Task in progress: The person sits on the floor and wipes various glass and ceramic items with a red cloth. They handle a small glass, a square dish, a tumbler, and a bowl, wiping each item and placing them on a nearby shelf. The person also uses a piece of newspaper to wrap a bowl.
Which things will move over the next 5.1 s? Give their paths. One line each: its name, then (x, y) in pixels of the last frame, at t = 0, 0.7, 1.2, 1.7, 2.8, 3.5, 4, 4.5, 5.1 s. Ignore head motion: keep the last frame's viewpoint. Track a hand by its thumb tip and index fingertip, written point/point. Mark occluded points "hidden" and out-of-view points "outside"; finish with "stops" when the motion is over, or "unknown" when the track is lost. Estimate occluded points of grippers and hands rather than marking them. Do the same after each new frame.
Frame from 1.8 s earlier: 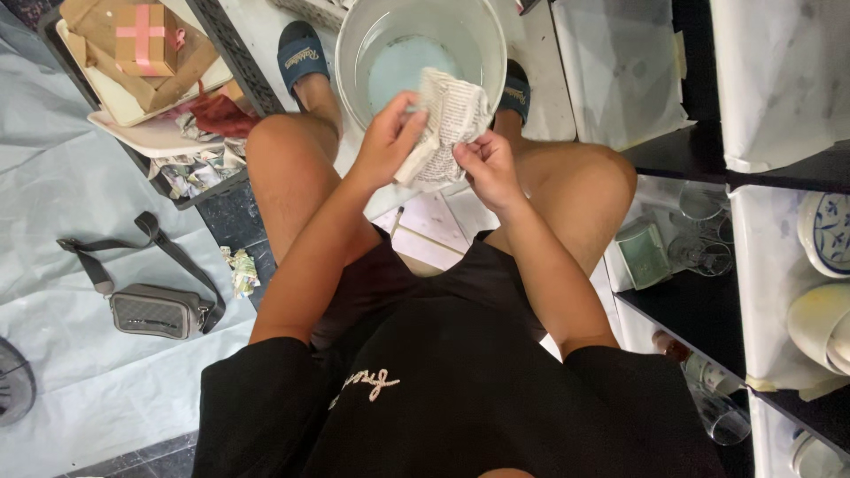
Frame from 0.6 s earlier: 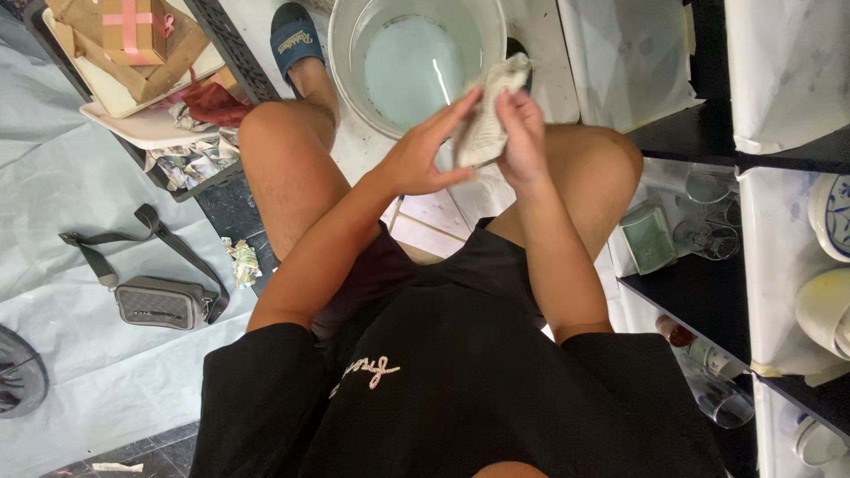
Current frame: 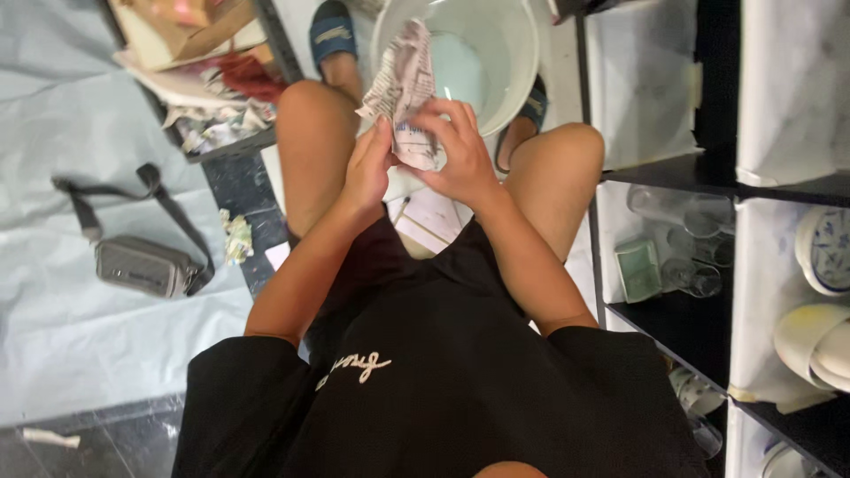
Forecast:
small printed newspaper sheet: (405, 93) (368, 120) (385, 139) (405, 142) (369, 145) (388, 131) (389, 150) (405, 140) (405, 141)
white dish with blue flowers: (826, 250) (826, 250) (826, 250) (826, 250) outside (620, 198) (391, 149) stops
left hand: (381, 124)/(411, 131) (315, 149)/(330, 153) (363, 145)/(333, 103) (437, 142)/(436, 87) (452, 140)/(452, 110) (417, 161)/(425, 134) (325, 160)/(304, 139) (347, 176)/(351, 153) (385, 187)/(384, 163)
right hand: (416, 160)/(420, 121) (438, 120)/(434, 121) (469, 89)/(471, 90) (615, 174)/(633, 151) (789, 241)/(805, 235) (581, 233)/(612, 236) (426, 147)/(420, 128) (416, 145)/(408, 134) (447, 124)/(437, 123)

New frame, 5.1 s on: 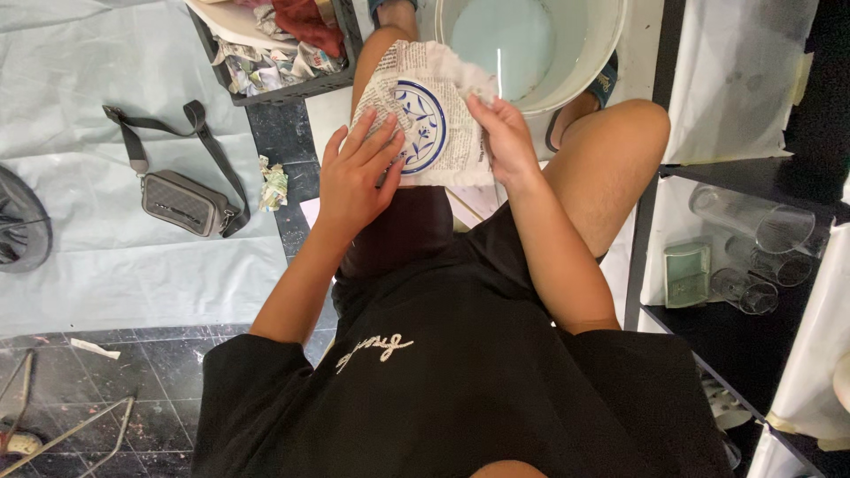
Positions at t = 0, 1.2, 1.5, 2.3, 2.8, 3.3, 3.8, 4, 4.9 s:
small printed newspaper sheet: (428, 113) (404, 132) (412, 135) (398, 134) (382, 131) (373, 130) (376, 122) (378, 121) (695, 11)
white dish with blue flowers: (414, 126) (397, 145) (396, 149) (392, 152) (373, 149) (372, 146) (375, 139) (376, 138) hidden
left hand: (399, 162)/(402, 136) (396, 120)/(407, 89) (399, 120)/(402, 82) (390, 130)/(395, 87) (352, 144)/(351, 120) (358, 163)/(350, 181) (367, 185)/(368, 156) (358, 184)/(369, 154) (518, 144)/(538, 77)
right hand: (476, 99)/(465, 96) (408, 175)/(399, 132) (440, 164)/(450, 137) (409, 191)/(402, 131) (392, 192)/(374, 121) (395, 188)/(361, 119) (392, 183)/(365, 126) (392, 175)/(364, 130) (758, 80)/(723, 35)

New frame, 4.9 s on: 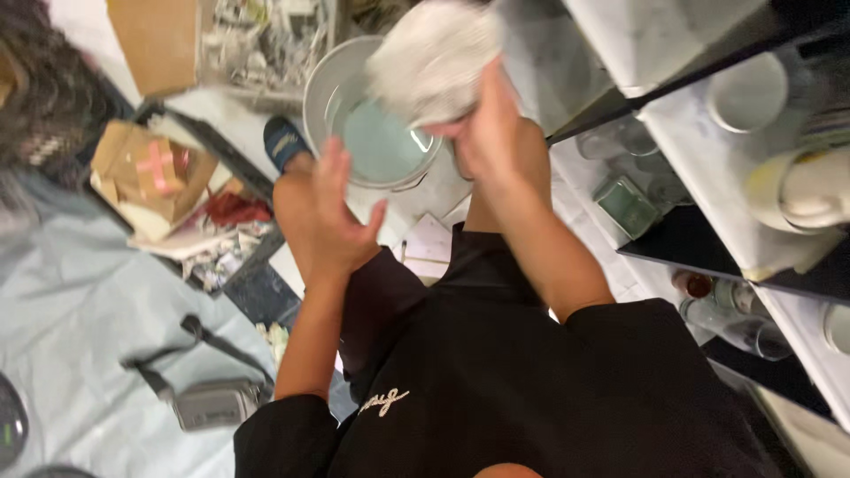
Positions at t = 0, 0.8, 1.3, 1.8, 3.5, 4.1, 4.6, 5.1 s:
small printed newspaper sheet: (432, 60) hidden hidden outside stops
newspaper sheet with blue headline: hidden hidden hidden hidden hidden (332, 112) (350, 130) (373, 96)
left hand: (379, 200)/(345, 156) (435, 172)/(430, 134) (436, 170)/(436, 143) (434, 161)/(435, 133) (326, 88)/(316, 70) (304, 139)/(287, 94) (341, 128)/(285, 91) (368, 126)/(350, 110)

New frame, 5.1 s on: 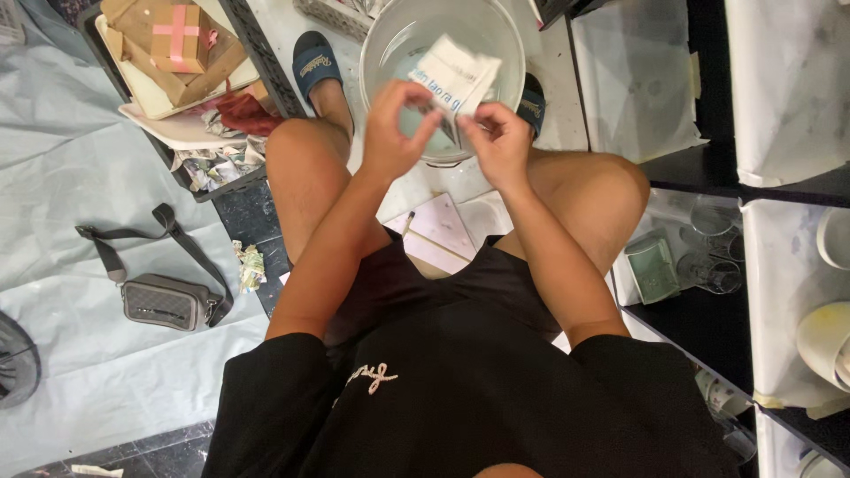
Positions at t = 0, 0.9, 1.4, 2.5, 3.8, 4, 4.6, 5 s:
newspaper sheet with blue headline: (454, 80) (449, 81) (468, 93) (441, 174) (385, 160) (370, 170) (386, 174) (543, 210)
left hand: (437, 114)/(425, 90) (377, 74)/(385, 60) (397, 100)/(407, 99) (393, 175)/(401, 156) (321, 191)/(326, 171) (265, 188)/(271, 167) (289, 178)/(287, 176) (460, 154)/(460, 150)
right hand: (464, 121)/(469, 118) (499, 99)/(512, 87) (466, 116)/(516, 66) (470, 95)/(456, 71) (465, 100)/(456, 77) (467, 81)/(458, 74) (491, 112)/(496, 96) (658, 198)/(685, 179)

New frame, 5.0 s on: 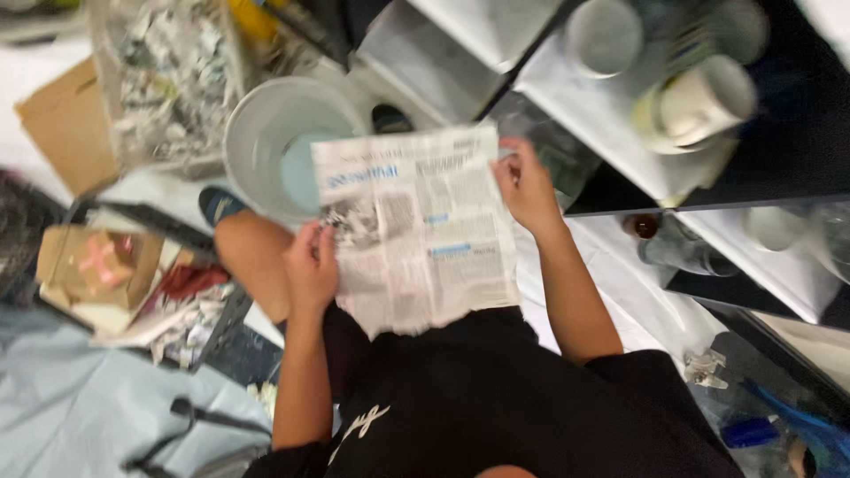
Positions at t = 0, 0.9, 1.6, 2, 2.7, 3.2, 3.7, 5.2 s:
newspaper sheet with blue headline: (417, 228) (381, 224) (318, 259) (291, 284) (217, 316) (268, 312) (282, 317) (277, 300)
blue patterned ceramic lid with white inside: (604, 36) (589, 48) (470, 102) (366, 86) (294, 198) (263, 321) (290, 356) (253, 324)
left hand: (329, 230)/(329, 227) (335, 225)/(335, 222) (284, 271)/(283, 270) (259, 304)/(257, 301) (222, 351)/(207, 344) (238, 344)/(246, 341) (259, 327)/(266, 325) (242, 334)/(250, 331)
right hand: (490, 166)/(497, 142) (577, 106)/(578, 80) (482, 130)/(487, 121) (373, 102)/(392, 48) (316, 203)/(307, 176) (286, 320)/(255, 292) (322, 344)/(288, 351) (274, 323)/(267, 313)

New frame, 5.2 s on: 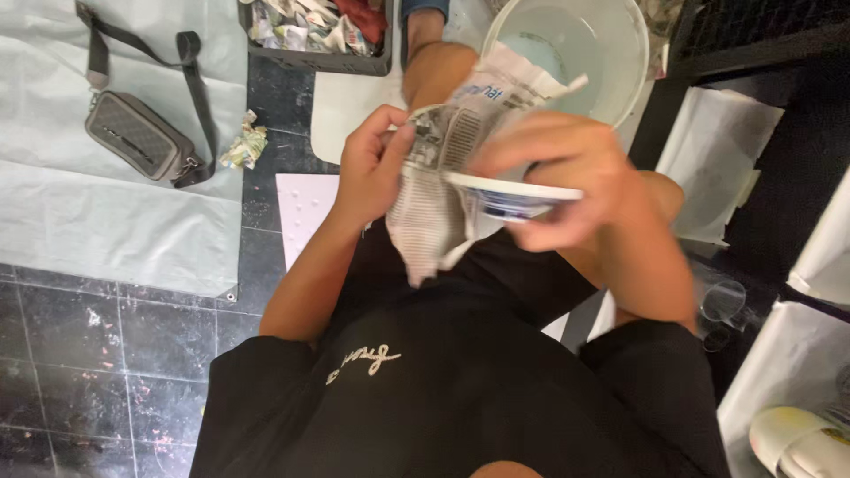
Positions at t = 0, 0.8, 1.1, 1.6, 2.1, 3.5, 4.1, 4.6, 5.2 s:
newspaper sheet with blue headline: (458, 153) (412, 156) (441, 140) (464, 144) (461, 153) (421, 167) (378, 154) (379, 164) (410, 155)
blue patterned ceramic lid with white inside: (513, 197) (445, 185) (524, 211) (456, 136) (428, 151) hidden hidden hidden hidden
left hand: (402, 133)/(407, 138) (397, 102)/(404, 114) (349, 102)/(354, 109) (363, 115)/(363, 123) (394, 144)/(406, 131) (396, 109)/(398, 83) (378, 129)/(384, 84) (392, 130)/(402, 120) (399, 141)/(413, 126)
right hand: (504, 206)/(514, 195) (453, 204)/(439, 185) (514, 216)/(504, 194) (457, 162)/(471, 161) (436, 182)/(440, 174) (478, 163)/(477, 158) (380, 198)/(380, 127) (398, 202)/(391, 147) (412, 174)/(415, 148)

